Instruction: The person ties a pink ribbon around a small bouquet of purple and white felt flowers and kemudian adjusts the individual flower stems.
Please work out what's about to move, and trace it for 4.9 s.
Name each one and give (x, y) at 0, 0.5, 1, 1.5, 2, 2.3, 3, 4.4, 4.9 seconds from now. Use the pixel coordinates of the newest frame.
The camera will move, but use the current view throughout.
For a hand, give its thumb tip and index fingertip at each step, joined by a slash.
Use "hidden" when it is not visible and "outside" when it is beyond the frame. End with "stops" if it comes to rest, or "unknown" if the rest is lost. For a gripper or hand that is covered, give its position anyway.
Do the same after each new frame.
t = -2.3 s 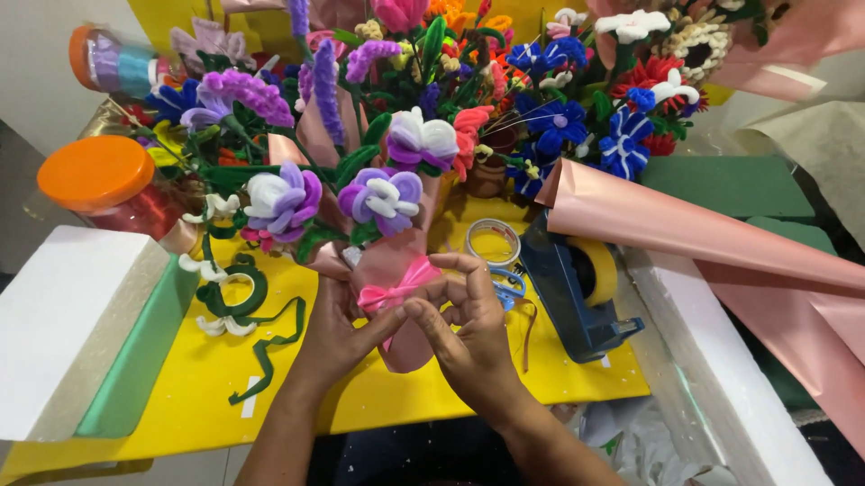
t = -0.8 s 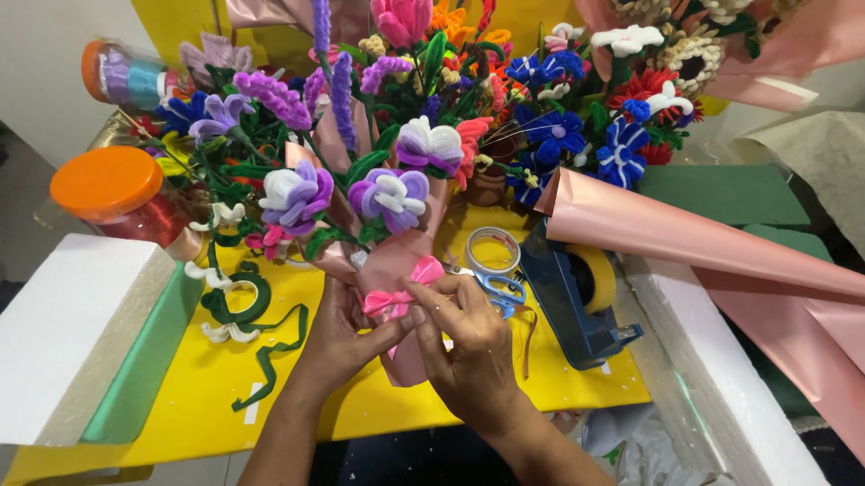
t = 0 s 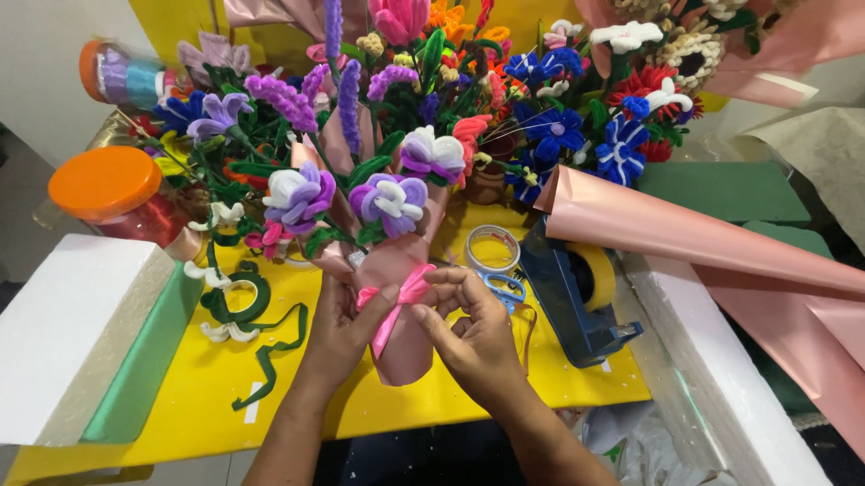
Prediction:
purple and white flower bouquet with pink wrap and bow: (384, 223) (387, 234) (399, 222) (400, 222) (403, 217) (386, 212) (413, 210) stops
left hand: (392, 290)/(362, 244) (384, 294)/(362, 274) (393, 280)/(379, 271) (409, 274)/(385, 277) (415, 283)/(388, 255) (414, 282)/(390, 259) (416, 276)/(399, 255) (406, 278)/(391, 247) (399, 275)/(388, 234)
right hand: (414, 308)/(422, 281) (400, 304)/(436, 286) (401, 287)/(415, 248) (402, 283)/(413, 251) (408, 282)/(415, 249) (406, 284)/(414, 245) (403, 286)/(417, 237) (406, 281)/(421, 237) (420, 272)/(431, 231)

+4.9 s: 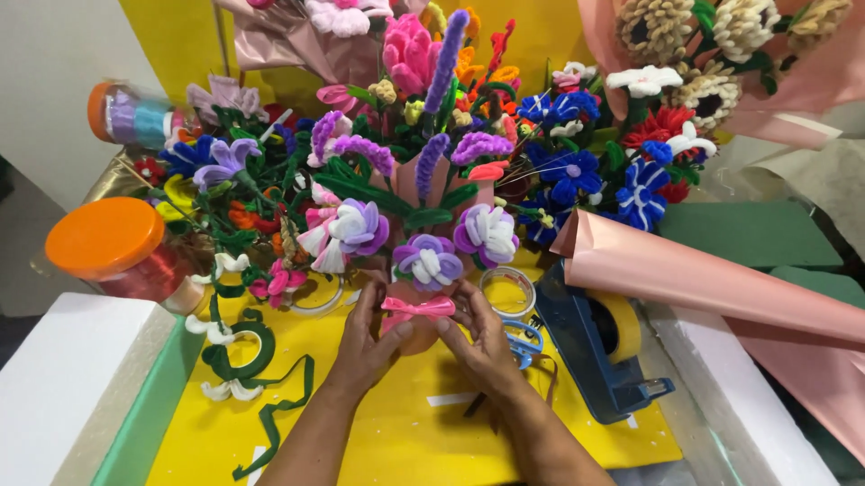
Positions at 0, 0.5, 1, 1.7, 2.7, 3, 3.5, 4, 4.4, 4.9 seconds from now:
left hand: (414, 326)/(401, 279) (408, 321)/(400, 279) (419, 318)/(405, 291) (416, 321)/(399, 307) (418, 318)/(396, 301) stops
right hand: (436, 320)/(446, 275) (440, 317)/(446, 276) (432, 324)/(441, 281) (481, 272)/(505, 257) (489, 206)/(483, 190) (453, 181)/(446, 163) (478, 153)/(436, 132) (491, 130)/(479, 103) (398, 175)/(373, 153) (530, 216)/(477, 216)

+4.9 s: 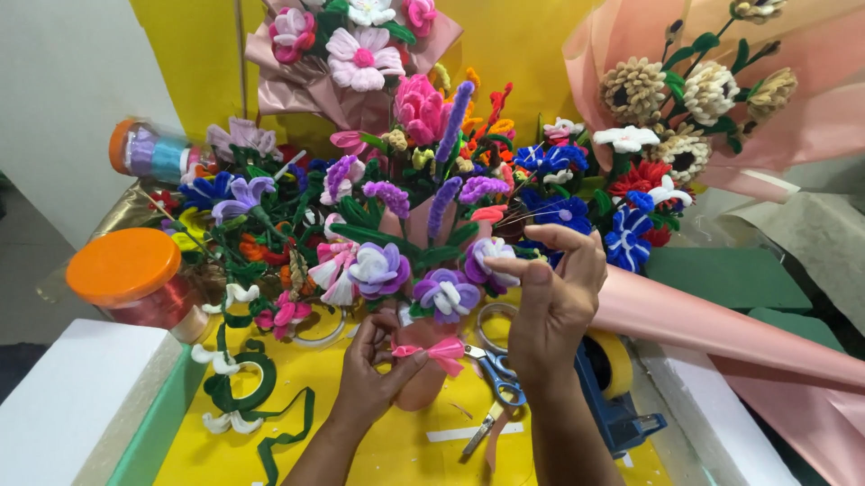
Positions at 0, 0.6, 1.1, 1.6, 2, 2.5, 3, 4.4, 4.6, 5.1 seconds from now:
right hand: (540, 259)/(490, 257) (438, 314)/(459, 288) (456, 280)/(454, 272) (439, 292)/(448, 290) (490, 297)/(488, 297) (471, 296)/(474, 279) (570, 283)/(526, 307) (462, 325)/(467, 313) (449, 322)/(453, 303) (441, 340)/(462, 299)

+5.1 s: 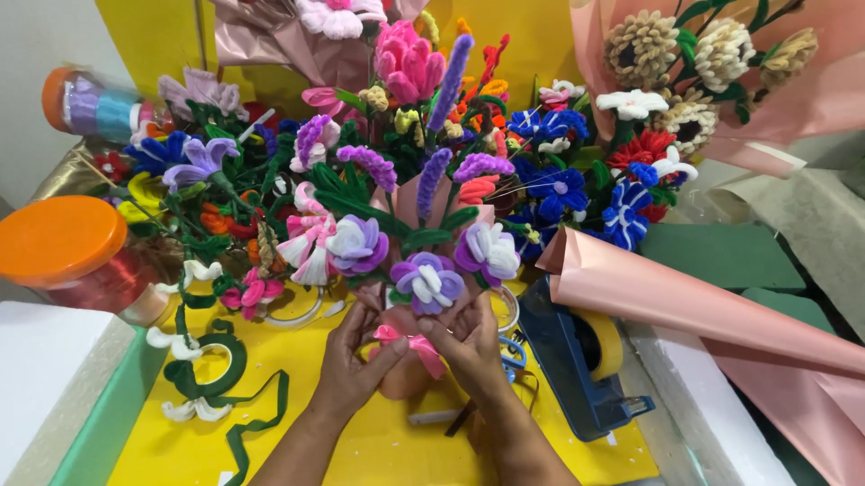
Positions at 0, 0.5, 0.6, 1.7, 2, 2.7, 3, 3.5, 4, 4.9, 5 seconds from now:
left hand: (407, 339)/(395, 311) (385, 319)/(395, 301) (382, 314)/(392, 304) (377, 305)/(389, 317) (383, 314)/(375, 295) (357, 298)/(359, 273) (343, 285)/(355, 254) (330, 293)/(356, 270) (383, 310)/(376, 281) (421, 344)/(394, 336) (416, 340)/(389, 338)
right hand: (422, 322)/(446, 278) (430, 319)/(441, 278) (431, 319)/(458, 266) (452, 305)/(446, 283) (451, 306)/(443, 283) (450, 309)/(444, 285) (447, 310)/(443, 286) (453, 309)/(445, 289) (455, 310)/(449, 301) (442, 324)/(466, 278) (455, 324)/(484, 276)

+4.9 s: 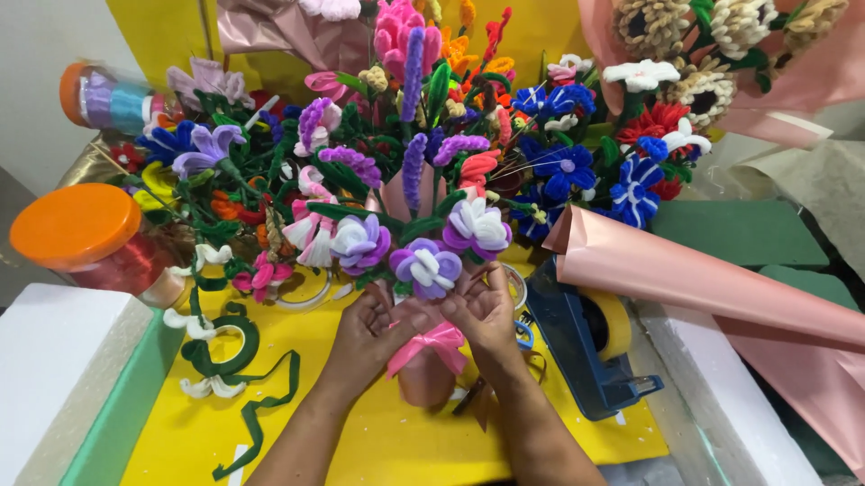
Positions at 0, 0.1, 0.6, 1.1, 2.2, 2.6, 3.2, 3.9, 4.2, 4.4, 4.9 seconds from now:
purple and white flower bouquet with pink wrap and bow: (422, 262) (414, 258) (435, 264) (430, 262) (423, 263) (422, 263) (422, 264) (427, 255) (425, 251) (426, 252) (329, 162)
left hand: (423, 323)/(396, 316) (417, 319)/(392, 318) (422, 325)/(395, 321) (428, 331)/(398, 325) (404, 304)/(393, 320) (401, 306)/(392, 318) (397, 303)/(388, 318) (424, 354)/(399, 305) (409, 342)/(383, 311) (415, 336)/(388, 302) (355, 279)/(315, 234)
right hand: (440, 302)/(466, 257) (453, 302)/(484, 255) (443, 294)/(439, 285) (438, 279)/(433, 294) (437, 301)/(443, 295) (430, 296)/(435, 299) (478, 298)/(479, 302) (447, 300)/(469, 250) (468, 296)/(473, 256) (476, 300)/(469, 259) (463, 305)/(449, 276)

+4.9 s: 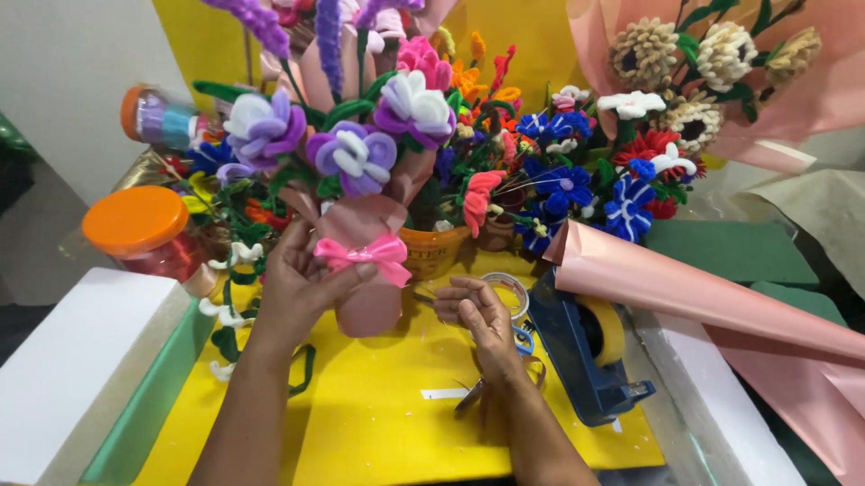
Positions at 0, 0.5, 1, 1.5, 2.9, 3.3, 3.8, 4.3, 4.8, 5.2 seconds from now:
purple and white flower bouquet with pink wrap and bow: (351, 169) (338, 125) (253, 115) (204, 167) (185, 205) (232, 230) (354, 250) (384, 244) (335, 238) (355, 254)
left hand: (369, 271)/(336, 231) (361, 223)/(336, 202) (297, 219)/(263, 174) (262, 264)/(213, 232) (249, 306)/(223, 263) (304, 339)/(279, 283) (382, 333)/(340, 324) (391, 330)/(369, 307) (366, 312)/(327, 283) (381, 326)/(341, 306)
right hand: (465, 302)/(454, 276) (454, 302)/(441, 291) (451, 304)/(438, 293) (441, 312)/(431, 299) (420, 332)/(417, 323) (421, 334)/(418, 327) (422, 329)/(418, 323) (429, 323)/(422, 319) (425, 326)/(419, 323) (410, 277)/(408, 254)

